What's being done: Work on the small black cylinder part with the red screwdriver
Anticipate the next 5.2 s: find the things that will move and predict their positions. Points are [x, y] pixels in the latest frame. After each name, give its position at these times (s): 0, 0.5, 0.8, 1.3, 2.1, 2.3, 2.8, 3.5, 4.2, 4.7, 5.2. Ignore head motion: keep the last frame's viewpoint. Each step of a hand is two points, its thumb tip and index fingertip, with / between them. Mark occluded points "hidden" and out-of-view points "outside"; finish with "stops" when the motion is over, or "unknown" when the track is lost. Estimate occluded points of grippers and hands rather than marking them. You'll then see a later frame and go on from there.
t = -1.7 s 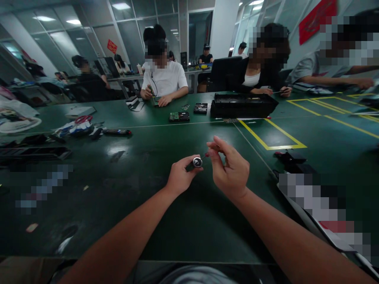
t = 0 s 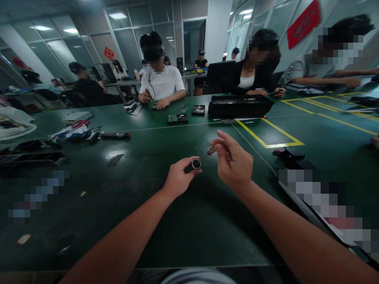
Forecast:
small black cylinder with silver rim: [194, 165] [191, 165] [191, 166] [185, 162] [184, 162] [183, 161] [186, 163] [185, 161] [183, 161] stops
red screwdriver: [210, 151] [207, 153] [206, 156] [203, 162] [203, 158] [202, 158] [206, 153] [206, 154] [206, 154] [205, 156] [201, 157]
left hand: [201, 170]/[200, 158] [196, 171]/[197, 158] [196, 171]/[197, 160] [191, 166]/[191, 156] [189, 166]/[189, 155] [187, 165]/[188, 155] [188, 167]/[190, 155] [189, 166]/[189, 154] [187, 165]/[187, 153] stops
right hand: [218, 147]/[212, 133] [213, 149]/[208, 135] [209, 148]/[205, 141] [201, 154]/[202, 150] [206, 151]/[201, 148] [205, 152]/[200, 149] [211, 145]/[208, 150] [211, 147]/[208, 150] [208, 146]/[207, 152] [204, 146]/[210, 160] [201, 154]/[200, 156]

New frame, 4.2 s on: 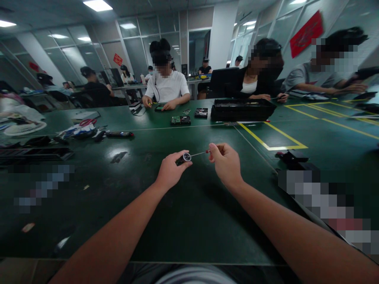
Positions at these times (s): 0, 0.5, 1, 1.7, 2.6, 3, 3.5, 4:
small black cylinder with silver rim: [185, 159] [185, 158] [183, 159] [185, 160] [184, 160] [186, 161] [180, 155] [176, 160]
left hand: [189, 163]/[189, 152] [189, 163]/[190, 152] [187, 162]/[188, 151] [189, 163]/[189, 152] [187, 164]/[189, 154] [189, 166]/[190, 156] [187, 158]/[184, 150] [185, 162]/[182, 157]
right hand: [210, 143]/[209, 150] [207, 144]/[212, 158] [203, 151]/[202, 154] [211, 146]/[208, 145] [213, 143]/[210, 147] stops

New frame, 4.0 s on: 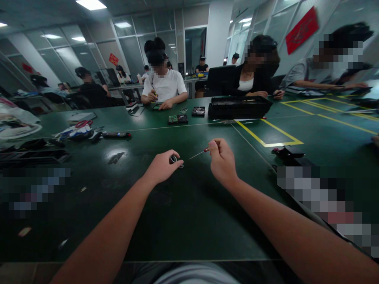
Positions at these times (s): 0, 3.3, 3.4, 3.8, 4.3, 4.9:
small black cylinder with silver rim: [174, 159] hidden hidden [164, 150] [184, 160] [185, 161]
right hand: [212, 142]/[208, 146] [209, 141]/[205, 145] [208, 141]/[204, 145] [207, 143]/[205, 139] [218, 141]/[213, 142] [200, 149]/[200, 150]

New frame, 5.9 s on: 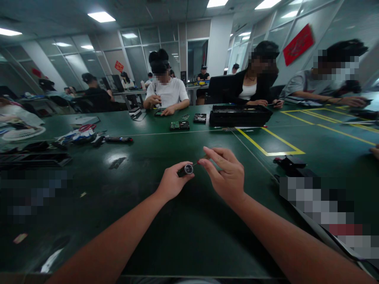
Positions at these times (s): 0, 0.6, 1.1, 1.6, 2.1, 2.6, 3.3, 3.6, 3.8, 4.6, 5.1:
red screwdriver: [200, 163] [200, 159] [202, 159] [201, 161] [202, 161] [204, 163] [202, 160] [213, 156] [208, 157] [200, 162] [201, 163]
right hand: [204, 159]/[201, 147] [207, 156]/[204, 144] [208, 154]/[205, 142] [205, 156]/[201, 145] [208, 154]/[202, 147] [207, 153]/[201, 151] [207, 154]/[205, 155] [219, 147]/[215, 154] [214, 150]/[210, 153] [202, 158]/[200, 158] [205, 157]/[200, 153]

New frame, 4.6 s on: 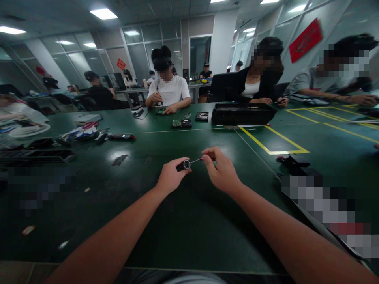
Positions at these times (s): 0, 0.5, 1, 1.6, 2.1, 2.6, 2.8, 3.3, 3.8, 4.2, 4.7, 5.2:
red screwdriver: [202, 159] [203, 160] [202, 161] [212, 156] [207, 157] [204, 157] [204, 158] [205, 160] [202, 163] [204, 161] [205, 160] [213, 155]
right hand: [204, 155]/[202, 155] [207, 154]/[202, 150] [208, 155]/[204, 151] [217, 146]/[212, 153] [210, 149]/[207, 153] [205, 150]/[206, 159] [204, 150]/[208, 160] [206, 148]/[214, 166] [196, 158]/[205, 169] [203, 153]/[201, 158] [209, 151]/[205, 152] [216, 147]/[215, 151]

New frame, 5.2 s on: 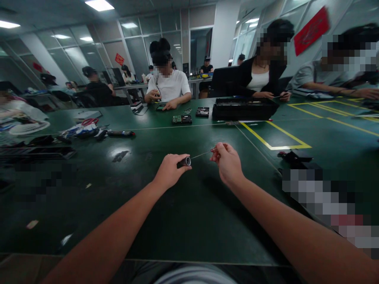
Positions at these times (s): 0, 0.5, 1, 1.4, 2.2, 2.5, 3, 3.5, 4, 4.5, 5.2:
red screwdriver: [213, 150] [208, 152] [207, 151] [203, 154] [204, 154] [212, 150] [207, 151] [209, 151] [206, 153] stops
right hand: [216, 142]/[215, 146] [210, 145]/[208, 148] [208, 144]/[209, 152] [202, 151]/[202, 152] [207, 148]/[203, 145] [216, 142]/[213, 148] [210, 144]/[207, 148] [210, 143]/[207, 150] [208, 144]/[206, 151] stops

